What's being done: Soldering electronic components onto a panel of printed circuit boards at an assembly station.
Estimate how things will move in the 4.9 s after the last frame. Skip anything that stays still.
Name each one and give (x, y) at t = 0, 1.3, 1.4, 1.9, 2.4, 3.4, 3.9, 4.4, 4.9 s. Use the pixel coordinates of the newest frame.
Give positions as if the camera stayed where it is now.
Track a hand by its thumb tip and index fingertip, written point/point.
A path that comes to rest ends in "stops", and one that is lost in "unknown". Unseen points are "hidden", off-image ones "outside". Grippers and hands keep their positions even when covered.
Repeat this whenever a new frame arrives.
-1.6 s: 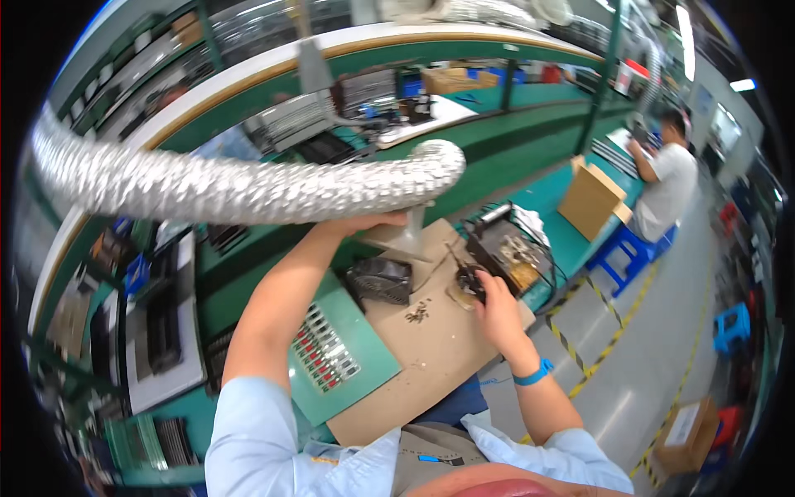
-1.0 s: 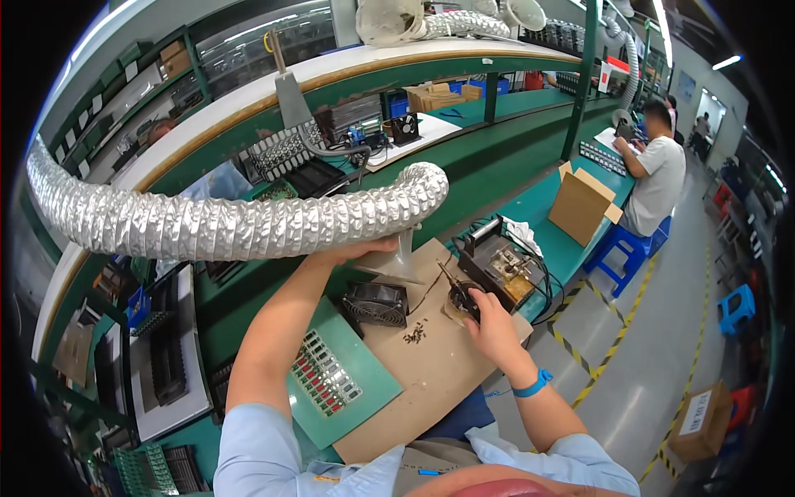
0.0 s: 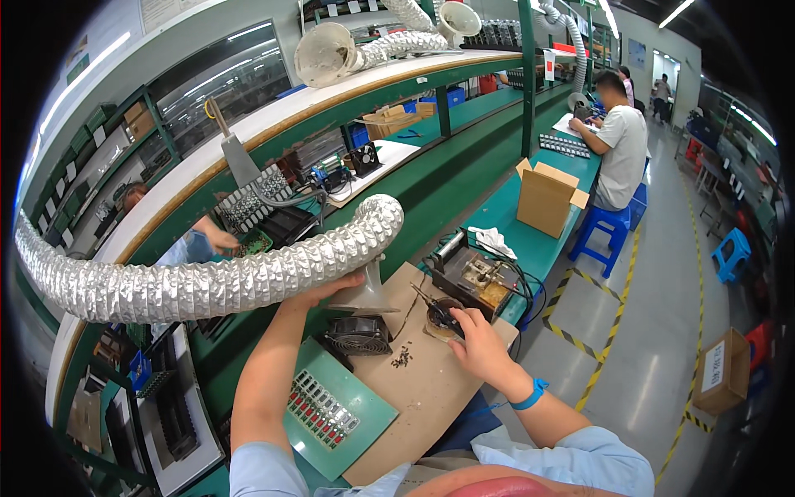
fume extractor funnel with silver duct: (365, 291) (361, 291) (358, 291) (355, 289) (354, 289) (354, 289) (347, 288) stops
left hand: (362, 278)/(355, 243) (367, 268)/(354, 246) (367, 268)/(356, 247) (361, 265)/(361, 265) unknown
right hand: (454, 343)/(455, 311) (457, 363)/(448, 336) (451, 368)/(441, 344) (441, 380)/(428, 358) unknown

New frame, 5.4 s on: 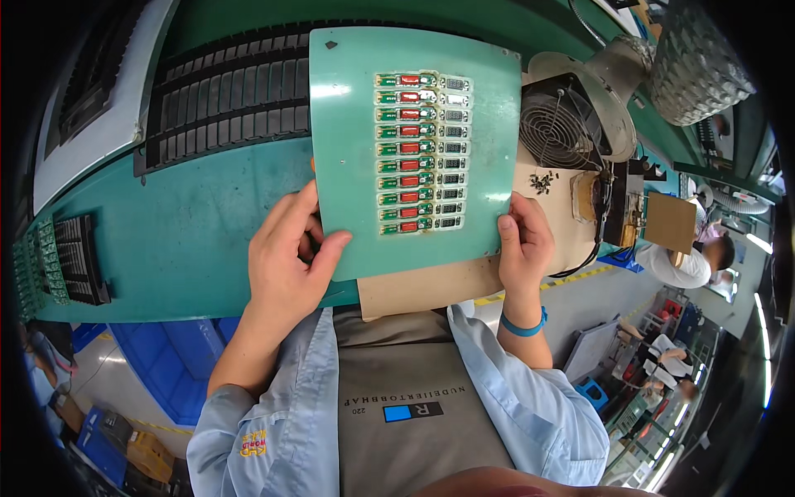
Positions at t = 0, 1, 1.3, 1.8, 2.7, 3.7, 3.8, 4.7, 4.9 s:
green soldering fixture with orange lid: (415, 152) (401, 180) (400, 184) (397, 190) (396, 174) (401, 269) stops
green circuit board panel: (422, 153) (405, 173) (403, 176) (401, 180) (400, 167) (395, 247) (395, 251) stops
left hand: (339, 237)/(330, 182) (320, 232)/(306, 188) (315, 228)/(300, 187) (308, 231)/(290, 192) (303, 208)/(295, 170) (242, 257)/(261, 212) (234, 258)/(255, 219) (247, 271)/(270, 229) (246, 269)/(265, 221)
right hand: (500, 218)/(501, 197) (496, 218)/(498, 199) (495, 219)/(498, 199) (496, 226)/(498, 201) (490, 222)/(494, 198) (556, 359)/(546, 301) (557, 363)/(547, 305) (551, 364)/(541, 306) (548, 361)/(540, 302)

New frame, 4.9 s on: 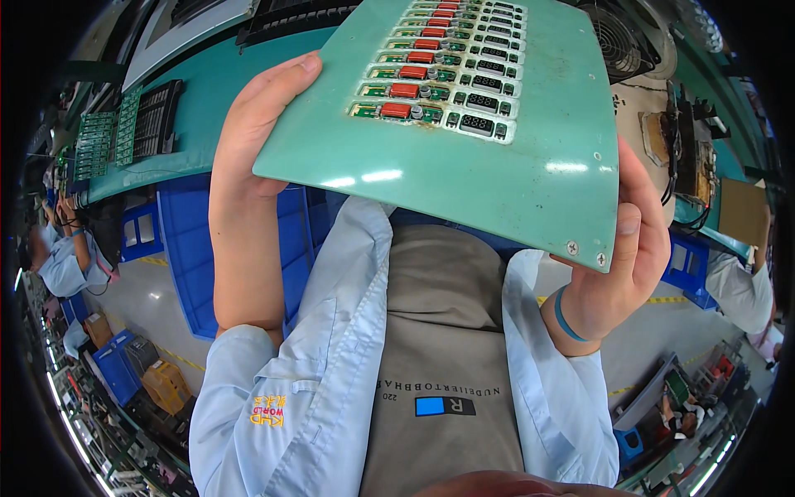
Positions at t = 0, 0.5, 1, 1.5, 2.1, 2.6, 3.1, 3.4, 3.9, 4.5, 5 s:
green soldering fixture with orange lid: (452, 107) (452, 103) (458, 59) (313, 22) (453, 119) (447, 122) (458, 114) (457, 113) (462, 113) (466, 112) (451, 111)
green circuit board panel: (443, 65) (445, 63) (452, 34) (318, 37) hidden hidden hidden hidden hidden hidden hidden
left hand: (309, 62)/(338, 54) (309, 59)/(337, 53) (311, 66)/(320, 39) (249, 139)/(228, 96) (336, 155)/(375, 141) (362, 159)/(404, 153) (385, 173)/(415, 146) (361, 169)/(380, 147) (379, 176)/(378, 166) (383, 178)/(379, 177) (377, 174)/(379, 165)
right hand: (628, 212)/(606, 140) (619, 203)/(610, 131) (598, 183)/(595, 123) (523, 114)/(537, 59) (533, 149)/(529, 103) (516, 149)/(515, 116) (513, 132)/(526, 122) (482, 156)/(499, 146) (505, 171)/(507, 167) (490, 183)/(498, 178) (439, 189)/(442, 180)

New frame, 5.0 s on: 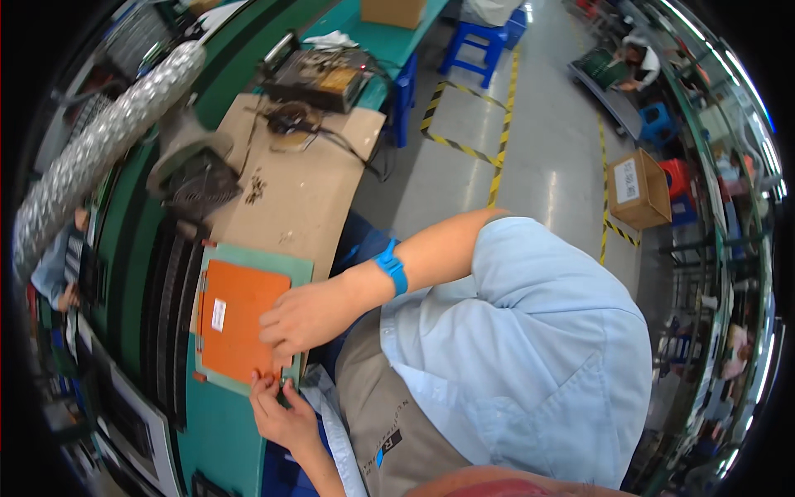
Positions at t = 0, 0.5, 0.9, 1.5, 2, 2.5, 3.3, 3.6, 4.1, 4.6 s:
green soldering fixture with orange lid: (248, 321) (265, 305) (269, 302) (268, 305) (259, 319) (264, 302) (259, 312) (260, 313) (260, 317) (262, 297)
green circuit board panel: hidden hidden hidden hidden (225, 356) (243, 324) (191, 321) (202, 304) (201, 307) (206, 293)
left hand: (281, 383)/(272, 382) (295, 375)/(271, 380) (296, 378)/(254, 379) (295, 378)/(247, 378) (193, 363)/(169, 357) (147, 338)/(144, 327) (138, 308)/(132, 300) (140, 305)/(137, 298) (146, 300)/(138, 298) (153, 301)/(136, 303)
right hand: (303, 346)/(294, 344) (300, 335)/(284, 340) (305, 341)/(300, 344) (302, 342)/(297, 349) (219, 308)/(204, 323) (276, 302)/(214, 312) (221, 262)/(166, 294) (226, 236)/(176, 275) (230, 241)/(172, 282) (249, 206)/(181, 266)

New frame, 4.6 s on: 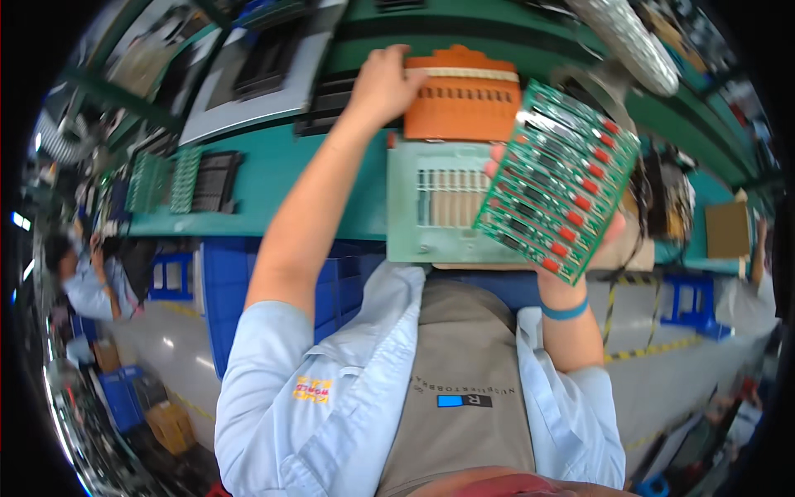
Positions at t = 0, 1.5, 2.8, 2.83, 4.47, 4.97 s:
green circuit board panel: (556, 180) (148, 294) (144, 190) (145, 189) (144, 189) (134, 191)
left hand: (420, 75)/(402, 54) (158, 359)/(191, 215) (134, 196)/(129, 189) (134, 196)/(129, 189) (136, 198)/(131, 195) (153, 181)/(141, 176)
right hand: (633, 211)/(535, 127) (444, 254)/(430, 190) (455, 224)/(461, 185) (455, 223)/(461, 184) unknown

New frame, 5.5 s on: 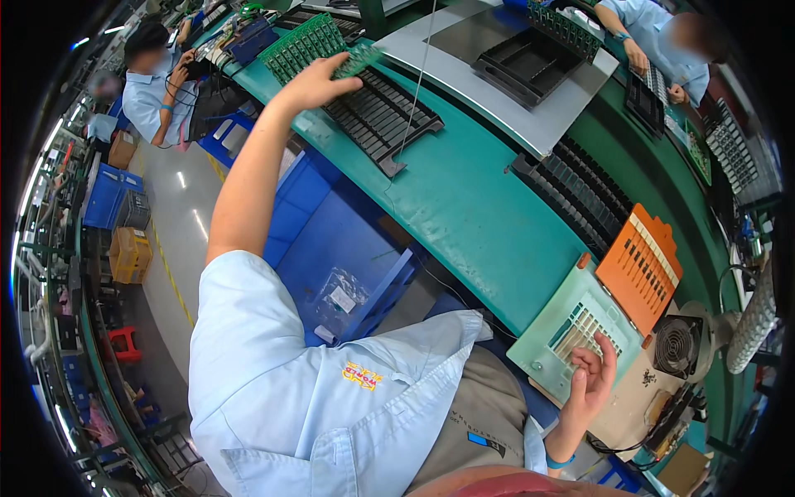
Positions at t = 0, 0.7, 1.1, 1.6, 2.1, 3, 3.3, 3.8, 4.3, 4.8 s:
green circuit board panel: (353, 63) (317, 37) (315, 43) (321, 48) stops
green circuit board panel: (564, 27) (564, 27) (564, 27) (564, 27) (564, 27) (564, 27) (564, 34) (562, 29) (640, 75) (623, 325)
left hand: (354, 80)/(342, 56) (294, 43)/(306, 37) (302, 34)/(303, 24) (307, 42)/(307, 30) (302, 35)/(299, 14) (577, 11)/(585, 6) (536, 9)/(548, 9) (539, 3)/(546, 3) (602, 30)/(624, 36) (621, 300)/(637, 305)
right hand: (579, 368)/(601, 337) (566, 365)/(590, 331) (568, 364)/(590, 332) (568, 368)/(590, 336) (558, 367)/(582, 337) (561, 406)/(572, 391) (583, 412)/(596, 399) (586, 404)/(596, 391) (581, 404)/(591, 392) (590, 412)/(594, 400)

